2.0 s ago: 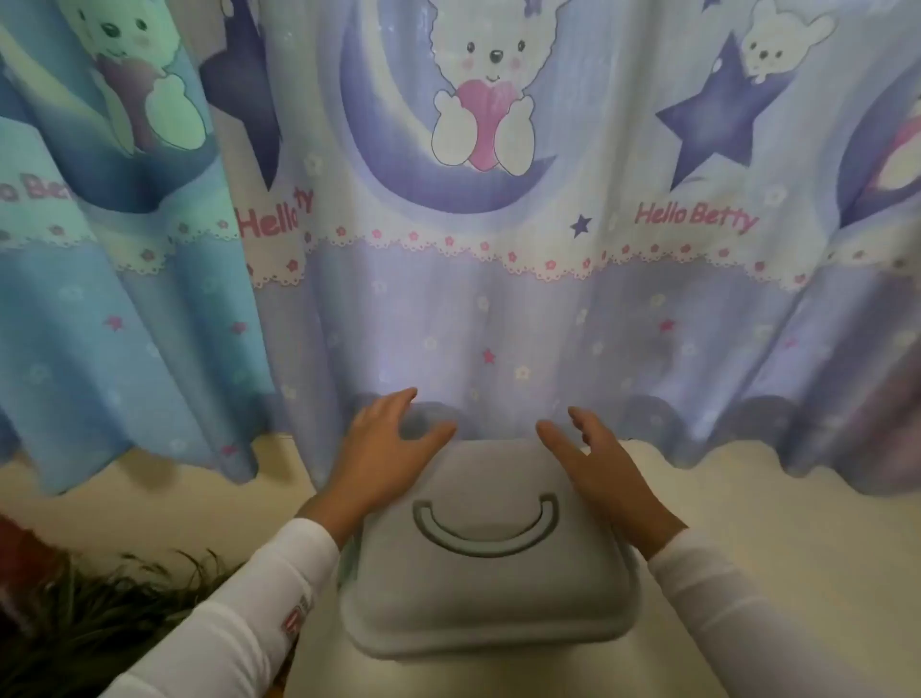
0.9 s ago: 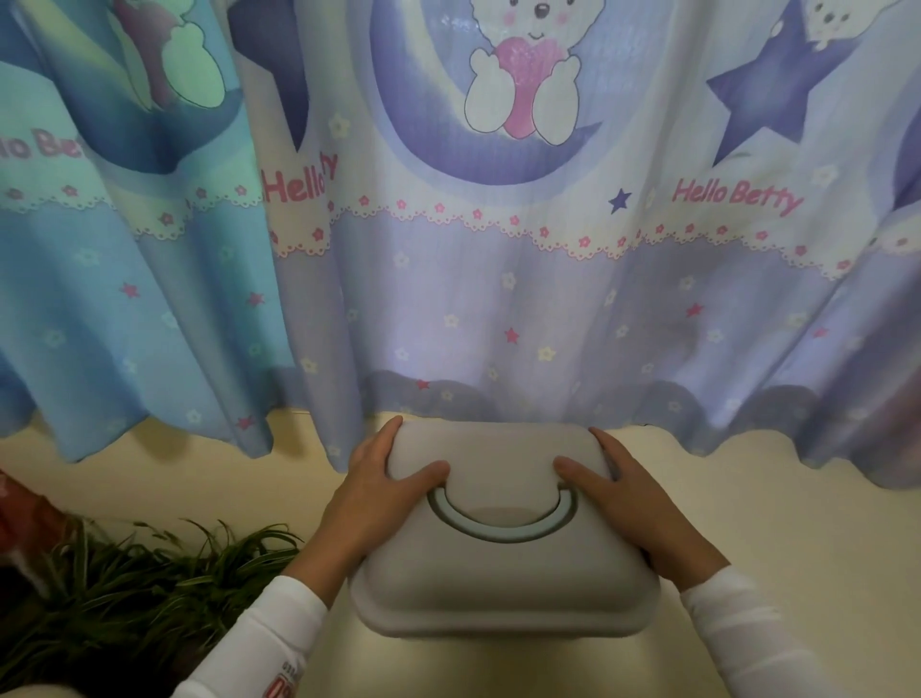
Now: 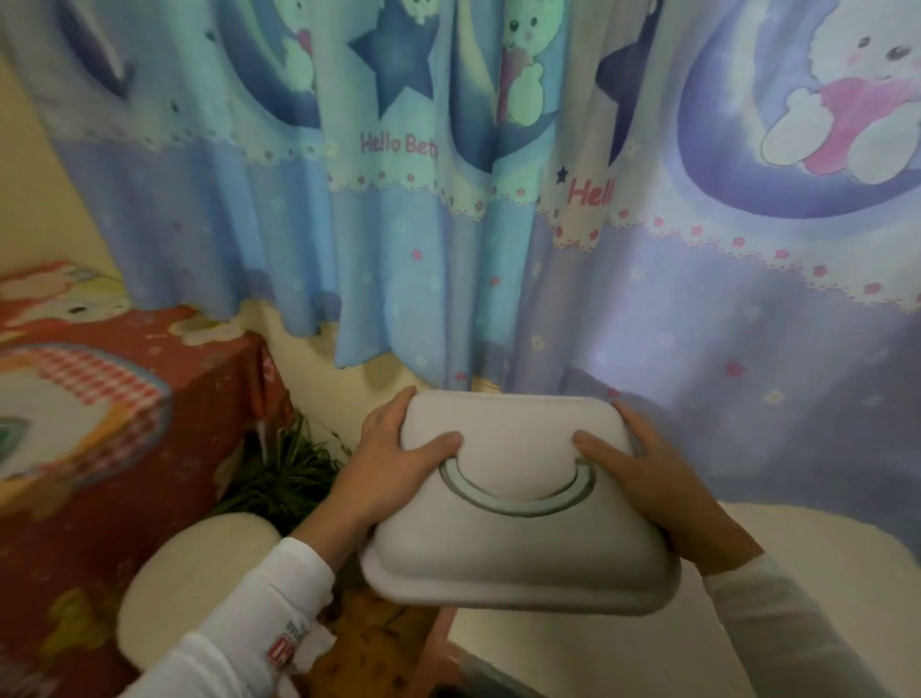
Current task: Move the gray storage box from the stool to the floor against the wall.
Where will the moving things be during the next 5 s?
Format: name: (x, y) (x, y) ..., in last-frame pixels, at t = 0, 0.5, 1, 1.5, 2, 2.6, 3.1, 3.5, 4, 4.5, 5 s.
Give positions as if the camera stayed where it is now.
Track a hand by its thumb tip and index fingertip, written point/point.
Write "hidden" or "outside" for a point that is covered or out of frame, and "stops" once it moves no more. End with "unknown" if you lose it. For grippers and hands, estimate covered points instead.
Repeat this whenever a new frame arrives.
gray storage box: (518, 498) (278, 587) outside hidden hidden hidden hidden outside outside outside outside
left hand: (456, 431)/(411, 380) (154, 552)/(84, 508) outside unknown
right hand: (579, 431)/(606, 394) (320, 478)/(353, 419) outside unknown

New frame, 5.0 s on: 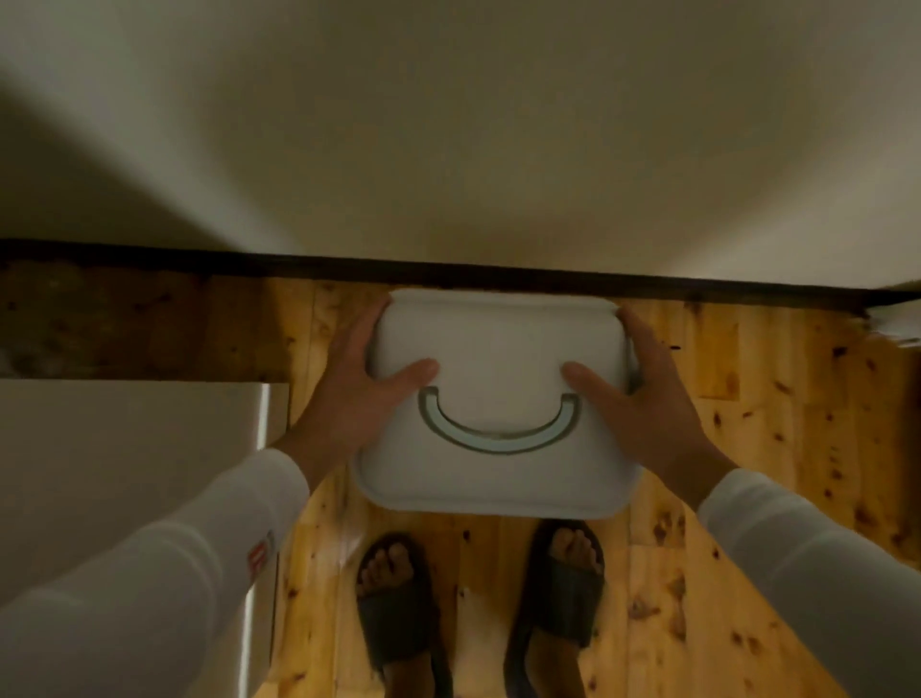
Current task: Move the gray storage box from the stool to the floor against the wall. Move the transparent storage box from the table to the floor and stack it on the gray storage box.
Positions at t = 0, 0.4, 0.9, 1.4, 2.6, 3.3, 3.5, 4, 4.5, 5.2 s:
gray storage box: (499, 403) (491, 369) (481, 355) (482, 355) (490, 358) stops
left hand: (436, 359)/(389, 288) (433, 329)/(397, 275) (426, 324)/(391, 274) (426, 325)/(388, 275) (444, 364)/(401, 302) unknown
right hand: (569, 361)/(613, 309) (546, 335)/(590, 292) (529, 322)/(577, 282) (528, 326)/(577, 284) (565, 348)/(598, 297) unknown

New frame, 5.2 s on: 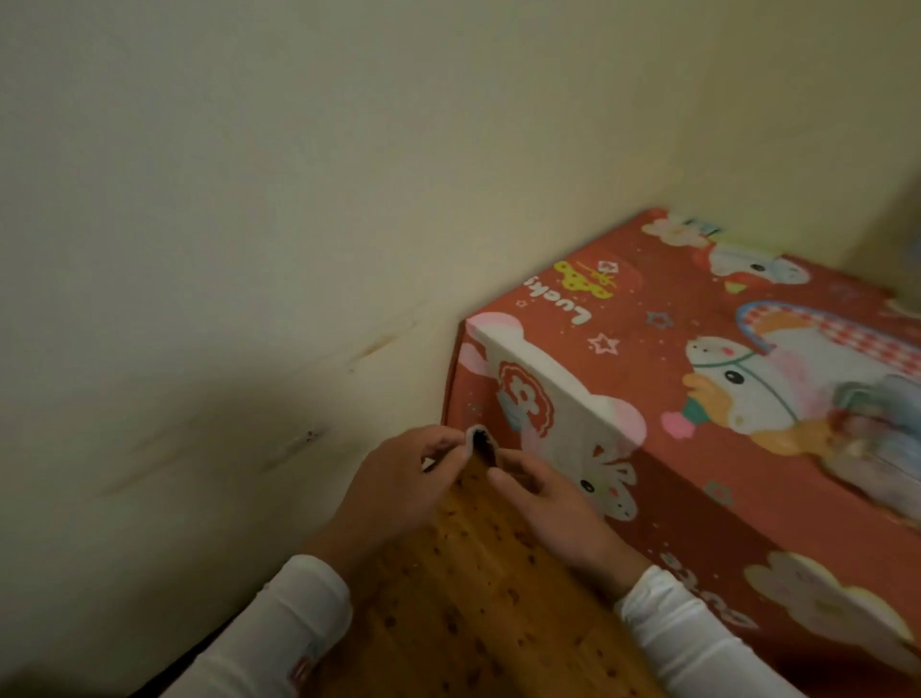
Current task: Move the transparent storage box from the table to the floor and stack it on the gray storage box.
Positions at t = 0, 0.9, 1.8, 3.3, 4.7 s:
transparent storage box: (878, 443) (878, 443) (889, 472) (842, 475) (811, 478)
left hand: (465, 445)/(474, 439) outside outside outside/(870, 436) (883, 434)/(853, 424)
right hand: (489, 463)/(487, 445) outside outside outside outside

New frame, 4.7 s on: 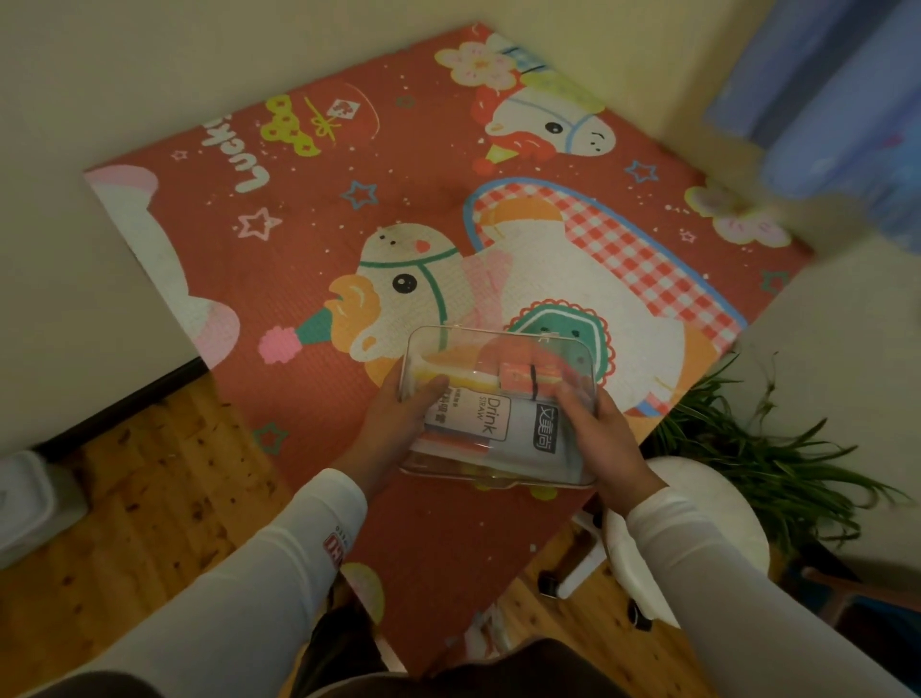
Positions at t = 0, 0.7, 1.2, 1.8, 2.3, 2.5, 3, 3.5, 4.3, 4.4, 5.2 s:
transparent storage box: (497, 406) (373, 429) (25, 523) outside outside outside outside outside outside outside outside
left hand: (446, 381)/(440, 362) (280, 424)/(288, 400) outside outside outside outside outside outside outside outside outside
right hand: (557, 382)/(563, 363) (431, 390)/(432, 387) (6, 486)/(43, 476) outside outside outside outside outside outside outside outside

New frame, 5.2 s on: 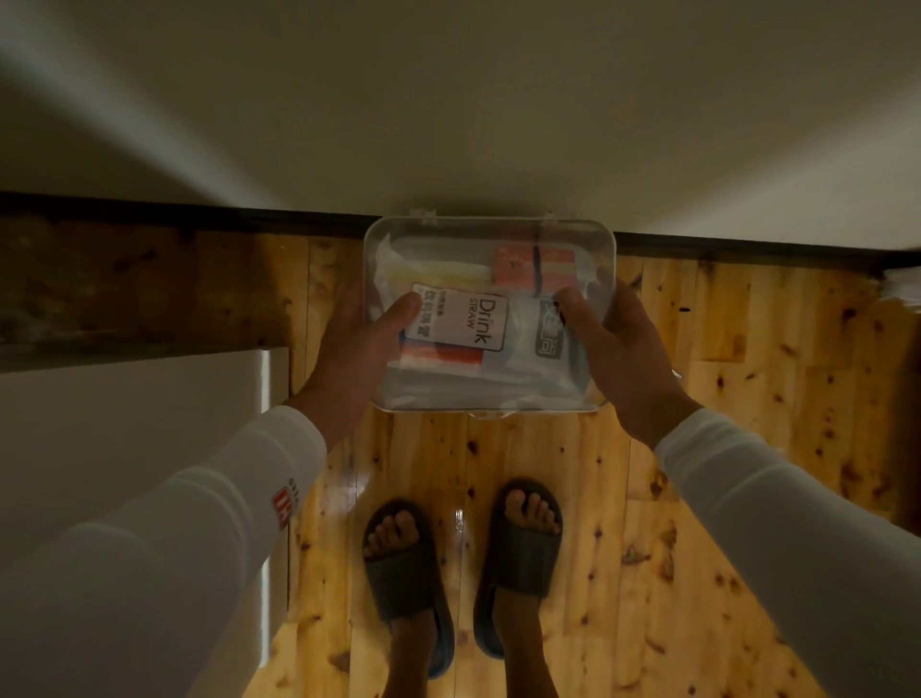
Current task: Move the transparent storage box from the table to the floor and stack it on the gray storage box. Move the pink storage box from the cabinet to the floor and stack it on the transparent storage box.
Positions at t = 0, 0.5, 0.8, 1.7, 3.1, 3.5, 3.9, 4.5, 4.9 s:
transparent storage box: (489, 314) (485, 312) (490, 311) (457, 363) stops
left hand: (414, 296)/(396, 258) (413, 298)/(392, 261) (417, 297)/(401, 262) (333, 277)/(246, 186) unknown
right hand: (565, 292)/(573, 268) (557, 293)/(566, 270) (562, 299)/(575, 274) (618, 269)/(664, 216) unknown

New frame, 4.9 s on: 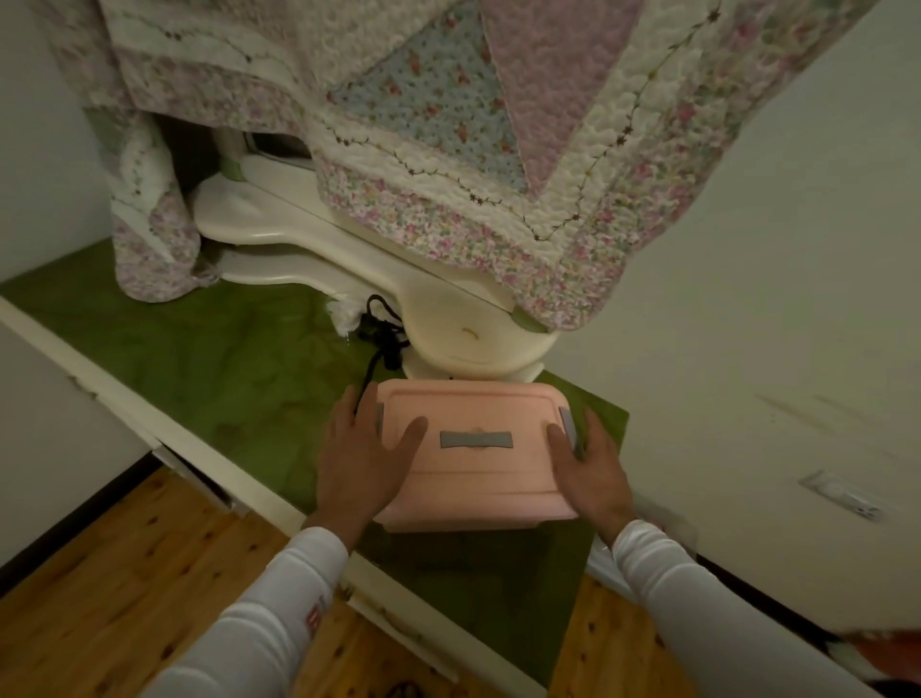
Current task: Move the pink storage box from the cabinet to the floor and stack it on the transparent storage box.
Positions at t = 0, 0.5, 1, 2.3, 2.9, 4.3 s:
pink storage box: (473, 452) (473, 452) (483, 455) (765, 521) (771, 536) (680, 539)
left hand: (419, 415)/(368, 380) (407, 413)/(367, 383) (424, 415)/(385, 380) (732, 457)/(685, 409) (750, 480)/(694, 439) (661, 504)/(636, 478)
right hand: (551, 421)/(582, 407) (543, 412)/(562, 401) (557, 418)/(577, 409) (886, 521)/(891, 517) (877, 532)/(881, 537) (739, 536)/(745, 536)

